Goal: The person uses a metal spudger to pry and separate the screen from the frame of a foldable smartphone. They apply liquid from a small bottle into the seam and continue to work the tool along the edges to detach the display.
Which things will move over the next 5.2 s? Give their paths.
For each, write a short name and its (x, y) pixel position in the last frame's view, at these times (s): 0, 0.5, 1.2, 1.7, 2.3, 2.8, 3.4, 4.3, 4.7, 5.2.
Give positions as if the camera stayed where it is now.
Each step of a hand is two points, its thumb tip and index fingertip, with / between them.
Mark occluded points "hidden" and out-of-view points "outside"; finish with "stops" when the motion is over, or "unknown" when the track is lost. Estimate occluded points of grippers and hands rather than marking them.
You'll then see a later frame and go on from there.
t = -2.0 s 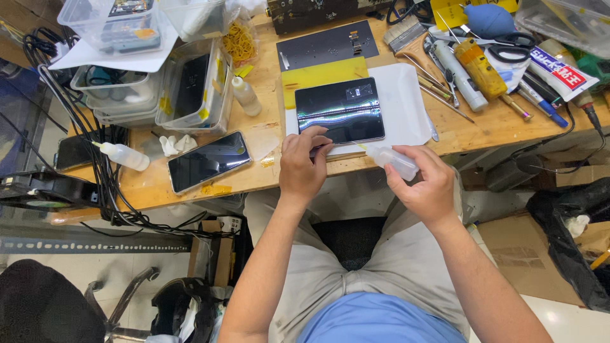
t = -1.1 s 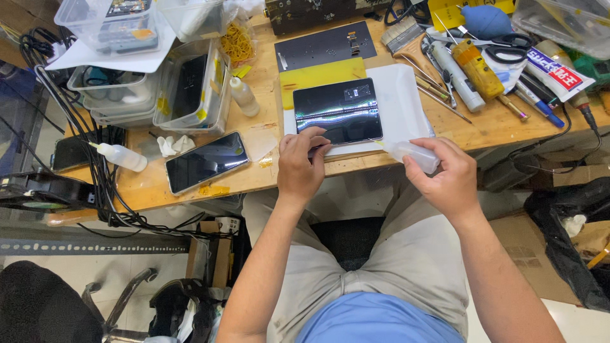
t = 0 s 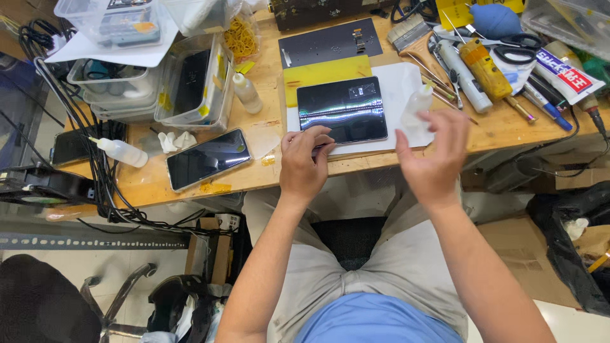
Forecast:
clear squeeze bottle with yellow needle tip: (417, 105) (417, 105) (417, 105) (417, 105) (417, 105) (417, 105) (417, 105) (417, 165) (411, 164) (411, 161)
left hand: (331, 144)/(329, 132) (330, 143)/(328, 131) (329, 143)/(328, 132) (329, 143)/(329, 132) (340, 145)/(340, 130) (346, 140)/(350, 128) stops
right hand: (398, 128)/(420, 112) (348, 142)/(351, 138) (357, 137)/(360, 136) (357, 136)/(361, 136) (359, 138)/(364, 135) (361, 137)/(366, 137) (361, 140)/(367, 135) (403, 168)/(419, 151) (398, 164)/(413, 152) (399, 162)/(413, 149)

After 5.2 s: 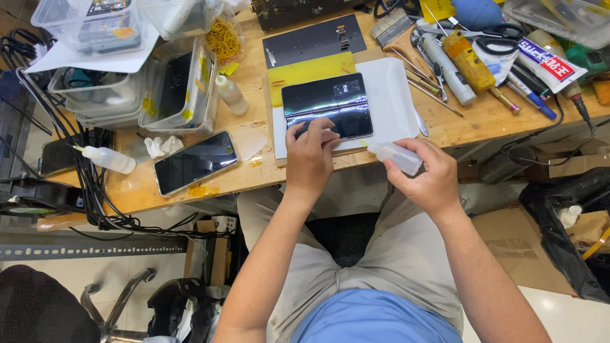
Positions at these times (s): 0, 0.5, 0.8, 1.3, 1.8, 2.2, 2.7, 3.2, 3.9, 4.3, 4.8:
clear squeeze bottle with yellow needle tip: (396, 157) (406, 154) (420, 143) (417, 148) (414, 140) (412, 137) (412, 140) (457, 106) stops
right hand: (385, 158)/(398, 145) (392, 155)/(405, 142) (403, 144)/(415, 129) (401, 149)/(411, 138) (398, 141)/(410, 128) (396, 138)/(409, 127) (396, 143)/(409, 130) (444, 117)/(471, 95) (353, 139)/(356, 133) stops

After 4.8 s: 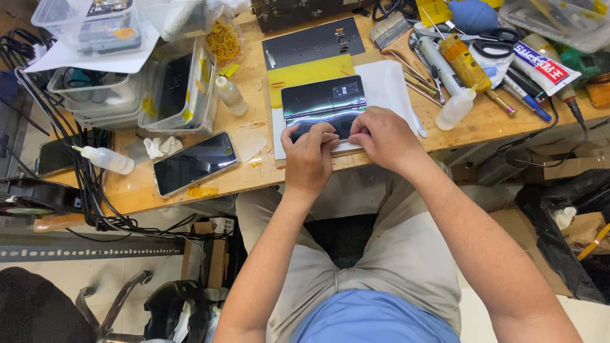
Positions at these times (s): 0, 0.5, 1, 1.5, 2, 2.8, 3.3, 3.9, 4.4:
left hand: (335, 138)/(333, 133) (334, 137)/(333, 132) (334, 137)/(332, 132) (335, 136)/(333, 132) (335, 137)/(333, 132) (333, 137)/(332, 131) (354, 137)/(356, 123) (350, 136)/(353, 128) (297, 120)/(271, 104)
right hand: (352, 139)/(357, 134) (353, 137)/(357, 134) (353, 137)/(357, 134) (354, 140)/(357, 133) (363, 140)/(365, 129) (360, 135)/(363, 133) (384, 131)/(384, 126) (381, 137)/(382, 128) (371, 103)/(375, 93)

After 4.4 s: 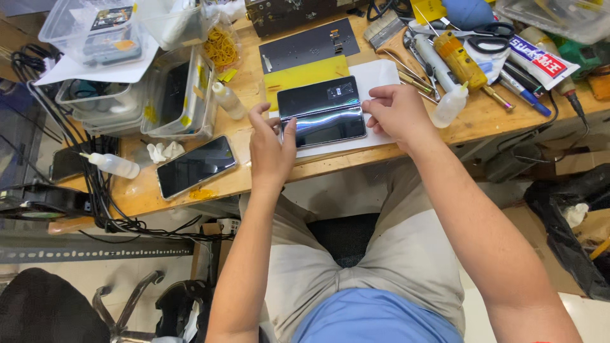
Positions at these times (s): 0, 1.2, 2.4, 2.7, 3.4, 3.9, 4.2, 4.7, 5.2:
left hand: (293, 123)/(267, 108) (246, 118)/(248, 105) (259, 133)/(245, 128) (244, 138)/(238, 131) (246, 127)/(232, 121) (246, 130)/(253, 104) (263, 114)/(279, 107) (322, 151)/(322, 137) (328, 147)/(320, 143)
right hand: (366, 104)/(371, 93) (372, 127)/(372, 120) (376, 125)/(376, 122) (377, 125)/(376, 122) (378, 124)/(376, 120) (375, 126)/(376, 120) (375, 131)/(378, 121) (367, 134)/(373, 125) (371, 131)/(374, 124)

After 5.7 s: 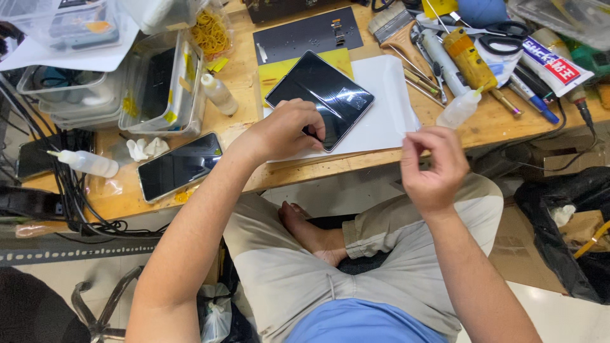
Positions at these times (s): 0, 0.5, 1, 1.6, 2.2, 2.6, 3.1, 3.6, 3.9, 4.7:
metal spudger: (417, 121) (417, 121) (423, 128) (417, 148) (358, 191) (354, 184) (350, 183) stops
right hand: (408, 134)/(408, 134) (437, 117)/(465, 108) (436, 153)/(431, 142) (436, 145)/(433, 146) (338, 173)/(338, 167) (332, 165)/(333, 164) (336, 167)/(331, 168) (336, 167)/(329, 169) (331, 170)/(326, 167) (329, 168)/(328, 167)

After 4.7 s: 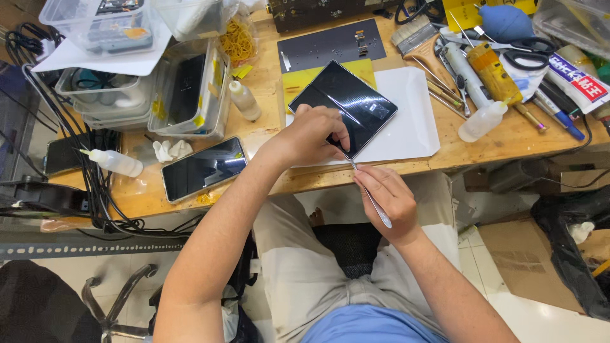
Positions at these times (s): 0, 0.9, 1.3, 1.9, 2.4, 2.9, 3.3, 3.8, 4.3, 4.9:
metal spudger: (370, 194) (404, 164) (392, 178) (393, 176) (392, 180) (391, 178) (391, 179) (392, 180) (408, 166) (403, 92)
left hand: (343, 160)/(343, 150) (343, 163)/(343, 150) (345, 165)/(345, 150) (345, 163)/(344, 150) (345, 166)/(344, 151) (346, 166)/(343, 151) (346, 166)/(344, 151) (346, 166)/(344, 152) (348, 156)/(343, 134) (303, 111)/(279, 94)
right hand: (353, 175)/(352, 175) (380, 156)/(378, 153) (372, 169)/(366, 169) (373, 168)/(368, 169) (377, 168)/(365, 168) (372, 166)/(366, 165) (376, 167)/(366, 166) (377, 168)/(365, 168) (381, 153)/(377, 152) (390, 83)/(386, 70)

